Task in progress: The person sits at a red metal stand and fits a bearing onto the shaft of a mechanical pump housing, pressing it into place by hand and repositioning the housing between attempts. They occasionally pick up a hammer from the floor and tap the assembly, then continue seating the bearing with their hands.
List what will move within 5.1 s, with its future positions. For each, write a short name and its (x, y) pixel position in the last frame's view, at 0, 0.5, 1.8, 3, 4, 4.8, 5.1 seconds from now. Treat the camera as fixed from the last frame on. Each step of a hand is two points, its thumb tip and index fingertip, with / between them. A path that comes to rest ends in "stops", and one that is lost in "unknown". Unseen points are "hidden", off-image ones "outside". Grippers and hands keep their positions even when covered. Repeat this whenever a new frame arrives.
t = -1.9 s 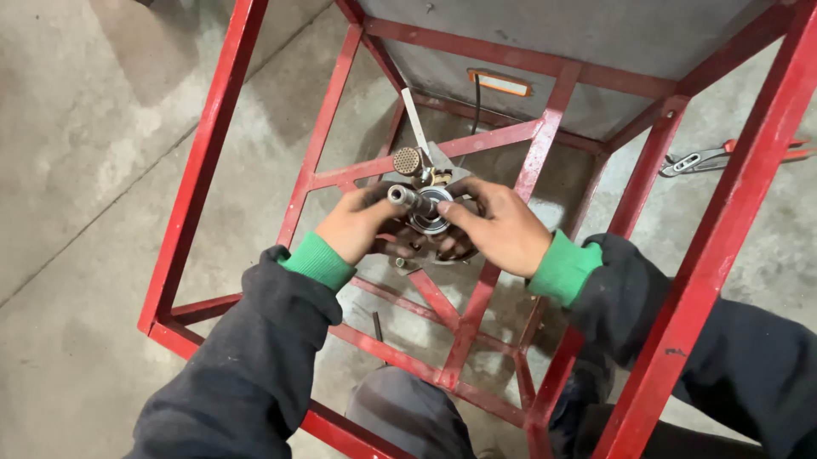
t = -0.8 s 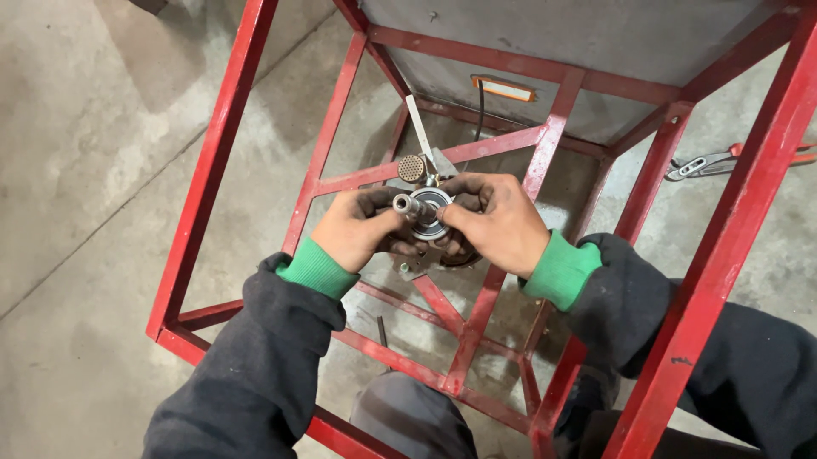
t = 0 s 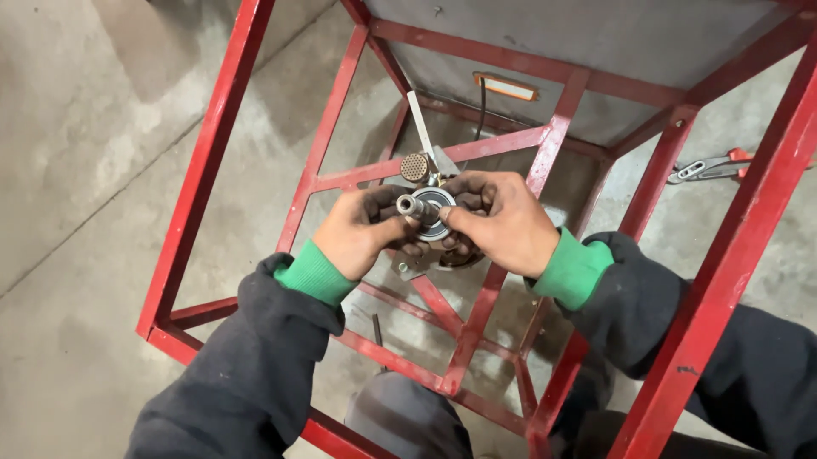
left hand: (409, 224)/(426, 207) (408, 225)/(422, 204) (411, 231)/(419, 208) (415, 216)/(424, 175) (403, 181)/(421, 185) (409, 188)/(424, 183) (412, 192)/(431, 191)
right hand: (445, 212)/(435, 197) (446, 212)/(432, 195) (437, 222)/(424, 200) (431, 215)/(433, 191) (428, 225)/(443, 193) (425, 232)/(443, 198) (465, 224)/(446, 209)

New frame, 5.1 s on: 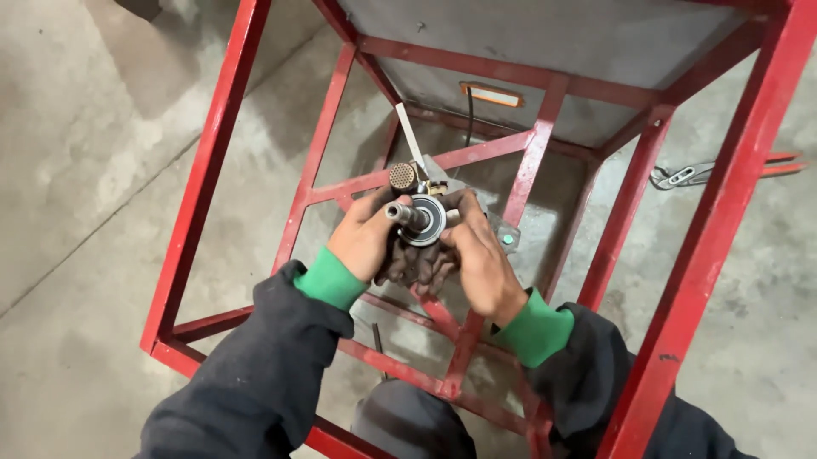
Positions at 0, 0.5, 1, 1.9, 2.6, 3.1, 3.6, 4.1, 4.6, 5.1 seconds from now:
round steel ball bearing: (421, 219) (432, 220) (427, 217) (430, 226) (435, 238) (417, 236) (422, 228) (423, 233) (432, 235) (430, 223)
left hand: (401, 203)/(421, 201) (399, 204)/(418, 205) (395, 203)/(414, 200) (400, 214)/(417, 210) (414, 216)/(416, 202) (402, 219)/(405, 209) (403, 215)/(417, 205) (402, 218)/(415, 231) (418, 218)/(426, 225) (412, 206)/(422, 213)
right hand: (450, 228)/(433, 215) (440, 261)/(435, 212) (436, 261)/(440, 207) (458, 240)/(435, 205) (445, 218)/(442, 195) (431, 216)/(427, 193) (448, 219)/(437, 227) (449, 214)/(440, 224) (444, 216)/(438, 219) (444, 217)/(426, 202)

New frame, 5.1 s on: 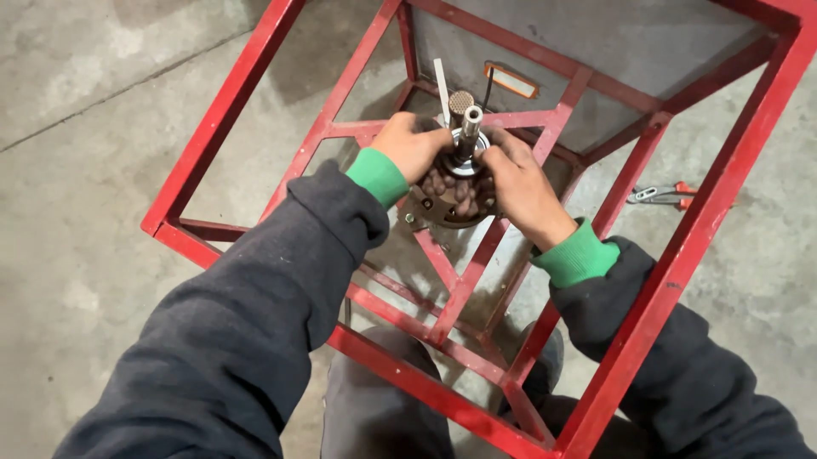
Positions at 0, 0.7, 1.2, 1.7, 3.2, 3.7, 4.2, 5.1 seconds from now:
ball-peen hammer with silver handle: hidden hidden hidden hidden (317, 413) hidden hidden (510, 315)
left hand: (454, 133)/(455, 146) (448, 122)/(457, 135) (441, 119)/(453, 136) (440, 121)/(440, 134) (330, 417)/(314, 421) unknown
right hand: (483, 150)/(462, 137) (481, 149)/(462, 133) (484, 144)/(464, 132) (492, 119)/(462, 140) (594, 216)/(604, 188) (641, 319)/(665, 315) (610, 339)/(615, 322) (593, 326)/(570, 296)

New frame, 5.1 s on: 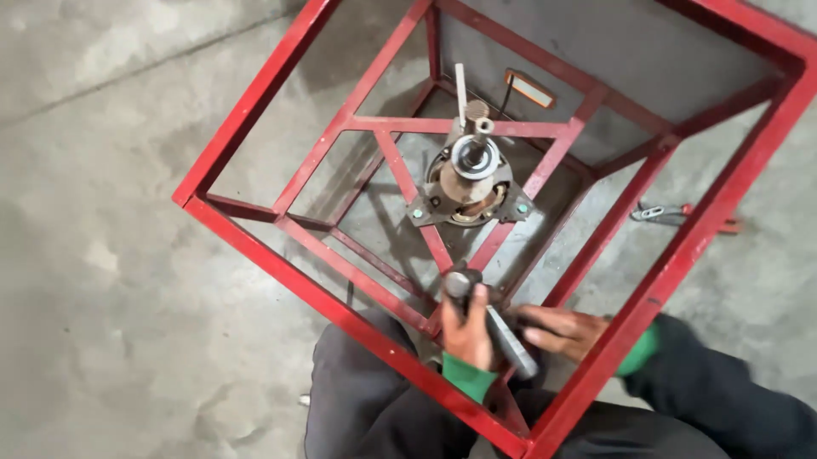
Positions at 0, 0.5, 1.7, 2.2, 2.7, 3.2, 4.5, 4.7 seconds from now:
round steel ball bearing: (474, 157) (477, 161) (471, 164) (470, 167) (472, 169) (474, 163) (485, 177) (481, 172)
ball-peen hammer with silver handle: (485, 312) (447, 243) (451, 208) (448, 216) stops
left hand: (481, 293)/(468, 273) (442, 228)/(426, 208) (439, 190)/(432, 172) (438, 193)/(433, 174) (436, 187)/(426, 170) (432, 185)/(422, 169) (436, 199)/(424, 174) (439, 193)/(431, 168)
right hand: (550, 333)/(535, 307) (505, 139)/(479, 166) (491, 161)/(476, 163) (491, 163)/(475, 164) (492, 159)/(476, 168) (498, 155)/(491, 152) (512, 158)/(499, 169) (505, 166)/(491, 189)

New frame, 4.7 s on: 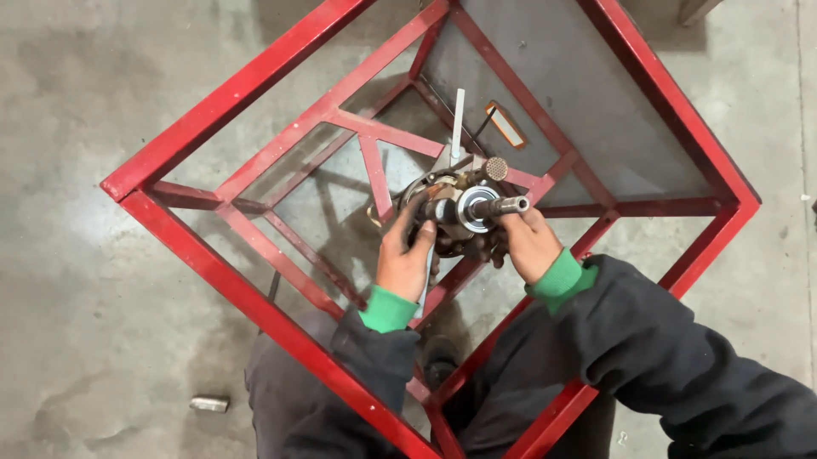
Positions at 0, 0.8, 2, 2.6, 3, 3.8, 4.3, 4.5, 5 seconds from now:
ball-peen hammer with silver handle: (433, 244) (434, 239) (412, 222) (410, 224) (394, 226) (411, 230) (406, 227) (390, 200) (439, 291)
left hand: (432, 221)/(427, 190) (428, 210)/(420, 185) (422, 204)/(415, 178) (416, 204)/(407, 177) (396, 200)/(390, 173) (414, 206)/(408, 179) (412, 206)/(396, 176) (421, 195)/(395, 162) (433, 305)/(431, 257)
right hand: (502, 206)/(481, 224) (497, 200)/(483, 206) (492, 204)/(477, 210) (493, 202)/(473, 210) (508, 195)/(480, 205) (506, 185)/(483, 201) (500, 204)/(490, 191) (492, 217)/(487, 194) (512, 207)/(504, 170)

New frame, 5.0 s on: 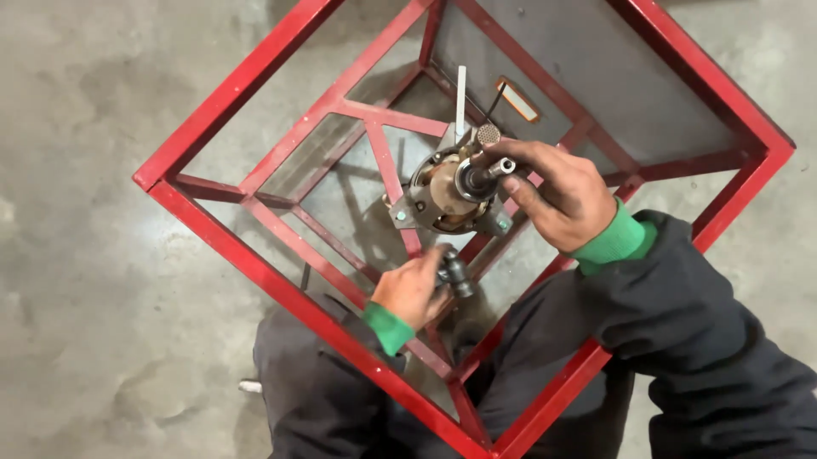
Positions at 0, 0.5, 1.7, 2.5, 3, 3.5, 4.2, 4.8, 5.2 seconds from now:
left hand: (446, 290)/(442, 242) (468, 251)/(431, 195) (493, 209)/(470, 151) (493, 212)/(471, 153) (492, 211)/(471, 152) (491, 210)/(470, 151) (490, 215)/(476, 150) (464, 189)/(466, 180) (446, 219)/(439, 211)
right hand: (507, 184)/(496, 147) (511, 183)/(491, 157) (538, 176)/(508, 138) (530, 175)/(521, 150) (517, 181)/(507, 153) (500, 179)/(507, 140) (509, 183)/(508, 153) (543, 146)/(531, 147) (503, 175)/(483, 169)

